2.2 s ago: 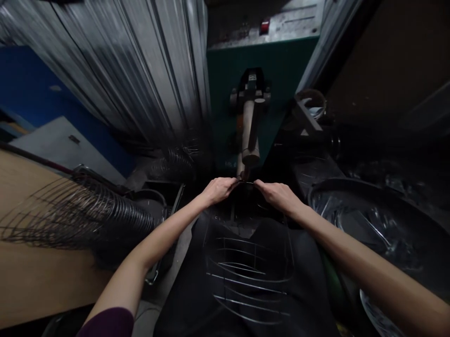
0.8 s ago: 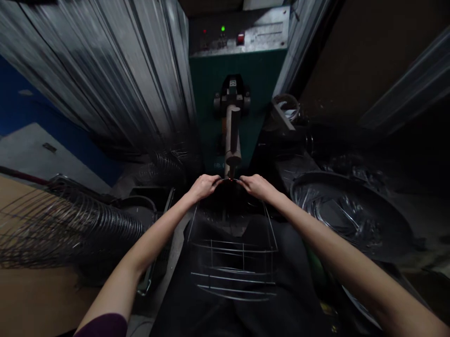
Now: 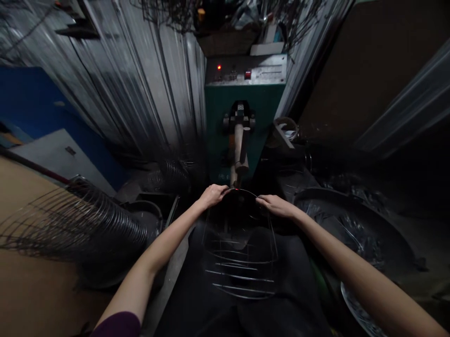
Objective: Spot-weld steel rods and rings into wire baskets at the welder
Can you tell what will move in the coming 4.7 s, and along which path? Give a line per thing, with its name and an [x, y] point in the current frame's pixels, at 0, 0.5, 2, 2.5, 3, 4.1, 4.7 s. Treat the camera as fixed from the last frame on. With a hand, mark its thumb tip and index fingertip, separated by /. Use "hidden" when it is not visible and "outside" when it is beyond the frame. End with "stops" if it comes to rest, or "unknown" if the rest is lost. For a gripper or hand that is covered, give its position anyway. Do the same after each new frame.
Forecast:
round wire basket with handles: [239, 260] [239, 245] [221, 205] [217, 200] stops
short steel rod: hidden hidden hidden [255, 202] [242, 193] [241, 188] [239, 186]
left hand: [228, 188]/[229, 190] [200, 232]/[216, 239] [208, 198]/[211, 197] [202, 197]/[206, 196] [201, 196]/[204, 195] [203, 189]/[207, 190] [202, 186]/[206, 186]
right hand: [258, 198]/[259, 206] [282, 208]/[279, 213] unknown

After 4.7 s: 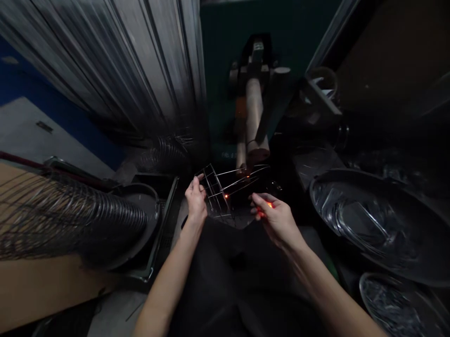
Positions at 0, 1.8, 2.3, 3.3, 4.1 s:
round wire basket with handles: [219, 193] [225, 199] [219, 198] [212, 194] [216, 198]
short steel rod: hidden hidden [284, 205] [248, 182] [250, 178]
left hand: [198, 176]/[204, 175] [205, 193]/[210, 193] [198, 193]/[204, 192] [192, 190]/[198, 188] [193, 188]/[201, 187]

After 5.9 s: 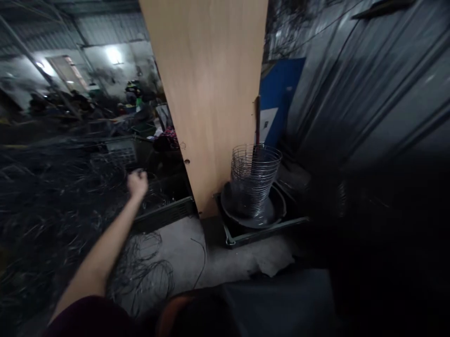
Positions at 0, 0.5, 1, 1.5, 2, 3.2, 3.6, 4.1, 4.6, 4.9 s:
round wire basket: [256, 161] [263, 161] [356, 200] outside outside outside outside outside outside outside

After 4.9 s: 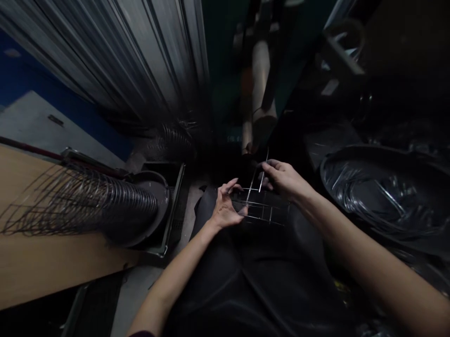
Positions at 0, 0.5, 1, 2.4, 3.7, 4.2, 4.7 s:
round wire basket: [259, 208] [253, 182] [254, 174] [253, 176] [253, 176] [253, 176] [245, 178]
U-shaped steel handle wire: [264, 171] [258, 162] [255, 161] [253, 158] [253, 158] [253, 158] [249, 162]
U-shaped steel handle wire: hidden hidden hidden hidden [356, 177] [300, 142] [260, 149]
left hand: [246, 208]/[235, 182] [243, 182]/[229, 154] [242, 174]/[230, 145] [210, 196]/[192, 179] [337, 224]/[322, 196] [256, 180]/[253, 159] [237, 167]/[224, 142]
right hand: [257, 164]/[259, 170] [254, 138]/[259, 143] [254, 133]/[258, 139] [369, 199]/[370, 195] [386, 125]/[421, 125] [290, 147]/[283, 151] [261, 128]/[261, 129]

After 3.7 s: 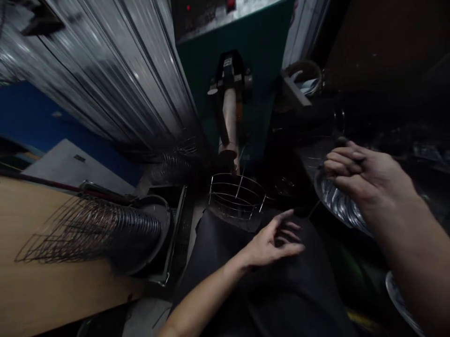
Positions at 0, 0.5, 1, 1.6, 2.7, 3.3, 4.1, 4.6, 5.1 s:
round wire basket: [236, 198] [236, 198] [234, 196] [232, 194] [262, 279] [255, 261] [243, 262] [246, 257] [247, 225]
U-shaped steel handle wire: [241, 178] [241, 178] [239, 180] [236, 182] [251, 183] [255, 202] [261, 204] [264, 204] [258, 171]
U-shaped steel handle wire: [323, 192] [270, 162] [241, 169] [235, 175] [252, 186] [257, 204] [255, 210] [253, 211] [252, 170]
left hand: [309, 241]/[301, 212] [234, 199]/[231, 181] [223, 187]/[209, 166] [219, 185]/[205, 164] [222, 227]/[212, 192] [255, 221]/[262, 213] [237, 232]/[249, 225] [229, 257]/[239, 237] [230, 222]/[235, 202]
right hand: [337, 143]/[359, 144] [261, 168]/[258, 171] [238, 152]/[241, 151] [234, 149]/[238, 152] [289, 218]/[284, 210] [252, 196]/[251, 200] [234, 247]/[231, 244] [232, 234]/[238, 230] [238, 180]/[244, 178]

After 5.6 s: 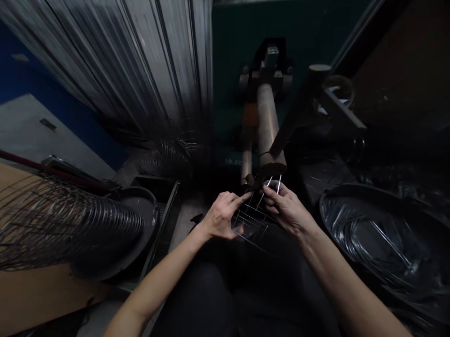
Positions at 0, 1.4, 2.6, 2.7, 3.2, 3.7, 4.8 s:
round wire basket: [256, 227] [250, 209] [246, 212] [251, 214] [265, 225] outside [257, 312]
U-shaped steel handle wire: [267, 185] [252, 186] [246, 191] [251, 191] [270, 201] [285, 240] [251, 189]
U-shaped steel handle wire: [278, 185] [260, 189] [253, 193] [261, 187] [276, 202] [289, 243] [254, 190]
left hand: [243, 224]/[251, 195] [240, 203]/[235, 179] [237, 198]/[230, 176] [237, 201]/[231, 176] [260, 216]/[262, 218] [260, 242]/[253, 253] [241, 194]/[242, 194]
right hand: [263, 187]/[267, 185] [266, 167]/[271, 170] [257, 161]/[265, 164] [265, 154]/[272, 159] [245, 239]/[239, 236] [323, 272]/[305, 259] [272, 201]/[261, 194]

